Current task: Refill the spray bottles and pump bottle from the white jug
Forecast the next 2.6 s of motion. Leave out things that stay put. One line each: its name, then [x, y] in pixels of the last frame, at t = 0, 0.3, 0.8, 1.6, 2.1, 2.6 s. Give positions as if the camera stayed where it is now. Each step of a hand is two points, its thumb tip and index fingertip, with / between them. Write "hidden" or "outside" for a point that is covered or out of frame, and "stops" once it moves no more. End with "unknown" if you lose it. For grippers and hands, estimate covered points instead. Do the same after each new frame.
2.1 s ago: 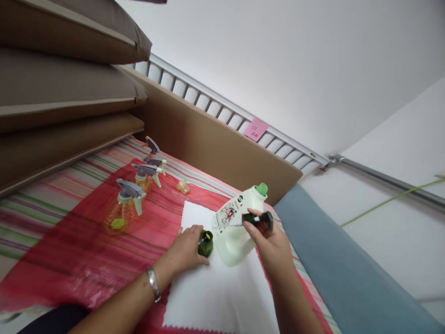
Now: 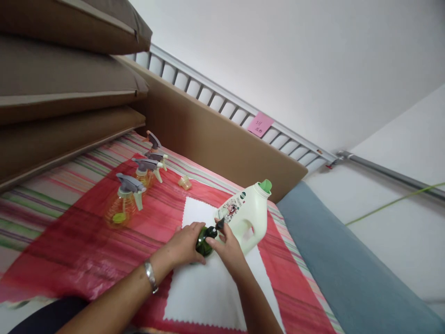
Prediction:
right hand: [210, 236]/[213, 222] [209, 237]/[212, 222] [209, 237]/[212, 227] stops

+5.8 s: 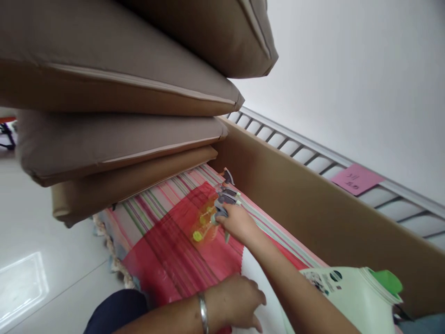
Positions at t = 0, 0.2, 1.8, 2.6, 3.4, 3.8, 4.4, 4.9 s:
yellow-green spray bottle: [205, 230] [243, 259] outside outside outside outside outside outside
grey trigger spray head: [221, 212] [282, 248] outside [305, 326] [302, 324] stops
left hand: outside/[269, 309] outside unknown
right hand: [220, 218]/[223, 219] [272, 247]/[276, 255] outside outside outside outside outside outside

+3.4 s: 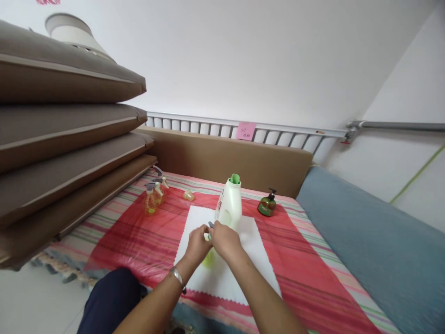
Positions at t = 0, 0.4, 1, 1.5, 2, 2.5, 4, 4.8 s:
yellow-green spray bottle: [208, 256] [208, 258] [207, 257] [206, 253] [207, 249] [204, 244] stops
grey trigger spray head: [211, 228] [210, 230] [211, 229] [212, 229] [207, 226] [188, 201] [193, 223] [192, 223]
white jug with green spout: [229, 204] [229, 204] [229, 204] [229, 204] [229, 204] [229, 204] [228, 213] [280, 268]
left hand: [212, 242]/[216, 233] [213, 243]/[215, 234] [213, 242]/[215, 235] [214, 237]/[212, 229] [212, 230]/[208, 227] [196, 206]/[197, 204] [198, 221]/[206, 224] [198, 221]/[205, 223]
right hand: [212, 228]/[214, 230] [212, 228]/[214, 230] [212, 229]/[213, 230] [230, 237]/[227, 229] [201, 254]/[208, 234] [199, 253]/[207, 234] [233, 218]/[238, 214] [278, 248]/[281, 244]

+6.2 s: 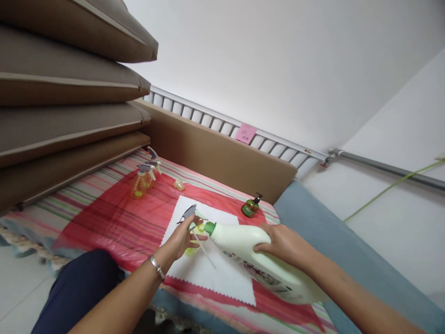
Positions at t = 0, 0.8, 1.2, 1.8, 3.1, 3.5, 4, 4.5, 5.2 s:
right hand: [257, 247]/[259, 238] [257, 243]/[260, 234] [257, 242]/[259, 232] [256, 241]/[256, 231] stops

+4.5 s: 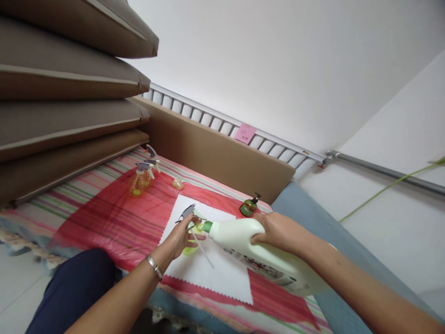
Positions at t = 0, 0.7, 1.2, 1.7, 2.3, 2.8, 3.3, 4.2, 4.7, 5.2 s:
grey trigger spray head: [188, 213] [187, 213] [188, 213] [187, 214] [186, 212] [185, 211] [187, 211] [188, 209] [186, 192] [200, 183]
white jug with green spout: [256, 252] [256, 252] [256, 252] [256, 252] [257, 257] [265, 258] [234, 216] stops
left hand: [194, 213]/[200, 218] [194, 213]/[200, 218] [193, 213]/[200, 219] [194, 213]/[200, 219] [192, 212]/[197, 217] [192, 211]/[196, 216] [192, 211]/[197, 216] [194, 209]/[198, 215] [192, 193]/[196, 198] [207, 187]/[206, 188]
right hand: [254, 240]/[256, 229] [254, 239]/[255, 229] [253, 240]/[256, 229] [253, 240]/[257, 230] [253, 244]/[254, 234] [273, 244]/[274, 243] [236, 218]/[239, 220] [195, 248]/[203, 225] [186, 238]/[196, 223] [184, 239]/[196, 223]

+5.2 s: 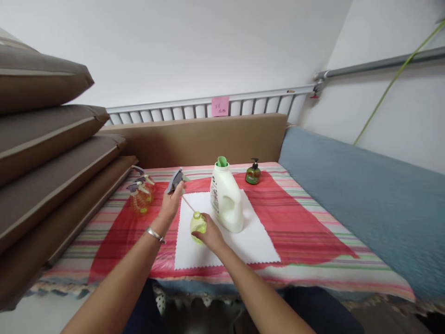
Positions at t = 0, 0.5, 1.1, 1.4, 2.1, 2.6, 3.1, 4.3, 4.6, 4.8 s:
grey trigger spray head: [176, 181] [191, 206] [191, 206] [190, 216] [191, 211] stops
left hand: [183, 182]/[186, 182] [200, 209]/[201, 208] [200, 213]/[198, 213] [202, 216]/[199, 212] [202, 217]/[199, 212] [203, 218]/[201, 214] [204, 218]/[201, 211] [202, 216]/[197, 210] stops
right hand: [194, 234]/[200, 215] [193, 233]/[200, 215] [199, 225]/[202, 208] [194, 213]/[184, 206] [193, 210]/[191, 208] [192, 212]/[196, 208] stops

